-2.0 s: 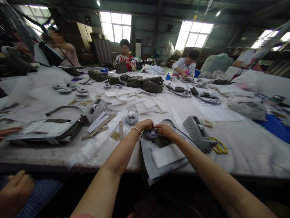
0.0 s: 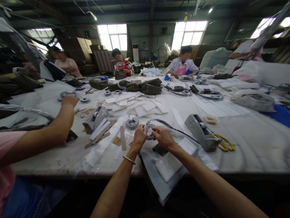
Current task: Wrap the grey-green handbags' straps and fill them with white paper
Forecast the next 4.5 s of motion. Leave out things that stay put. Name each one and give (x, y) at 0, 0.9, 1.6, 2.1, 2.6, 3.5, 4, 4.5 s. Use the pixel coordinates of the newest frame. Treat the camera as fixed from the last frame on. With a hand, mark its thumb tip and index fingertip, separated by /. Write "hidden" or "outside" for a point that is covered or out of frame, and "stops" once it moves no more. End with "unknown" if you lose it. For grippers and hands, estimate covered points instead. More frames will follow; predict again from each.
grey-green handbag wrapped in white paper: (169, 163) (169, 168) (168, 167) (168, 170) (171, 164) (169, 165) stops
coiled wrapped shoulder strap: (150, 131) (151, 134) (153, 137) (153, 138) (153, 137) (150, 136) (152, 136) (148, 135)
left hand: (145, 129)/(146, 128) (147, 133)/(149, 130) (145, 137)/(143, 137) (129, 147)/(127, 151) (147, 135)/(149, 134) (149, 133)/(149, 133) stops
right hand: (153, 133)/(151, 130) (151, 135)/(152, 140) (154, 137)/(156, 140) (156, 155)/(156, 157) (199, 134)/(198, 134) (154, 132)/(154, 130) (149, 134)/(150, 135) (148, 132)/(149, 134)

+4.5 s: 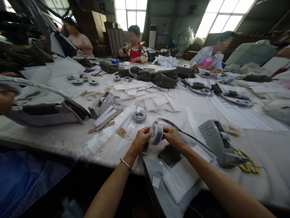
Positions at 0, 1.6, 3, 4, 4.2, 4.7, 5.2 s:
grey-green handbag wrapped in white paper: (174, 174) (173, 170) (172, 169) (175, 170) (175, 171) (173, 164) (176, 164)
coiled wrapped shoulder strap: (156, 134) (149, 131) (160, 136) (155, 134) (156, 137) (149, 134) (156, 128)
left hand: (156, 134)/(156, 130) (150, 128)/(151, 126) (155, 135)/(157, 130) (156, 135)/(157, 129) (156, 134)/(156, 128) (146, 131)/(145, 122) (156, 124)/(156, 118)
right hand: (157, 132)/(156, 134) (248, 174)/(249, 176) (158, 136)/(159, 135) (160, 131)/(163, 134) (157, 135)/(157, 136) (171, 130)/(167, 129) (176, 143)/(182, 147)

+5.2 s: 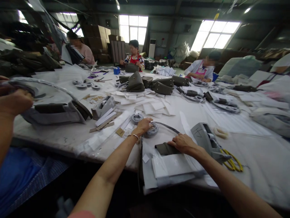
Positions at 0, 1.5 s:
grey-green handbag wrapped in white paper: (169, 162) (177, 171)
coiled wrapped shoulder strap: (151, 128) (163, 134)
left hand: (151, 125)/(152, 121) (147, 157)/(145, 154)
right hand: (169, 142)/(174, 147) (219, 154)/(215, 150)

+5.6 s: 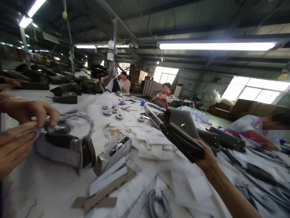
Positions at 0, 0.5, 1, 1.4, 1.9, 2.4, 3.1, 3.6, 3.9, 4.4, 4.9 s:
grey-green handbag with gold clasp: (182, 132) outside outside outside outside outside outside outside outside outside outside

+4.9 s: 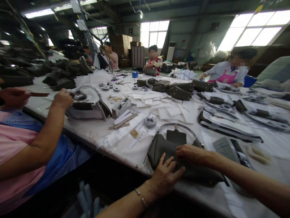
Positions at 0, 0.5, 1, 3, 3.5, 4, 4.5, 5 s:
grey-green handbag with gold clasp: (179, 159) (177, 156) (177, 154) (174, 138) (174, 138) (173, 151) (173, 153) (172, 155)
left hand: (177, 176)/(184, 168) (175, 174)/(185, 167) (175, 170)/(183, 168) (152, 99)/(150, 95) (155, 99)/(153, 97) (164, 106)/(164, 105) (173, 109)/(173, 110) (167, 119)/(166, 113)
right hand: (182, 156)/(181, 163) (180, 155)/(177, 158) (178, 158)/(178, 160) unknown

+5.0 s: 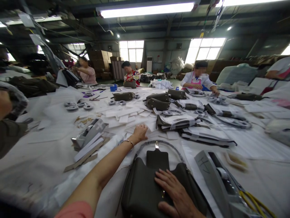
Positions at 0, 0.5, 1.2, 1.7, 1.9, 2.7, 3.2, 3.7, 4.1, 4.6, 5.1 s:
grey-green handbag with gold clasp: (156, 188) (158, 187) (174, 186) (159, 185) (161, 185) (160, 184) (162, 184) (166, 188) (166, 191) (162, 191) (162, 192)
white paper sheet: hidden hidden (134, 185) (170, 172) (164, 156) (161, 151) (161, 153) (151, 171) (156, 171) (153, 174) (161, 179)
left hand: (147, 138)/(146, 131) (150, 130)/(148, 126) (128, 170)/(132, 172) (140, 164)/(151, 165) (179, 184)/(178, 159) (165, 170)/(163, 162) (163, 176)/(162, 173) (164, 206)/(170, 206) outside/(169, 217) (159, 203)/(159, 206) outside/(163, 211)
right hand: (161, 208)/(154, 181) (160, 207)/(154, 181) (160, 204)/(155, 182) (159, 204)/(156, 185) (159, 203)/(157, 186) (159, 205)/(159, 190) (162, 206)/(164, 194) (167, 203)/(163, 198) (167, 204)/(164, 202) (168, 202)/(167, 206) (171, 202)/(167, 197)

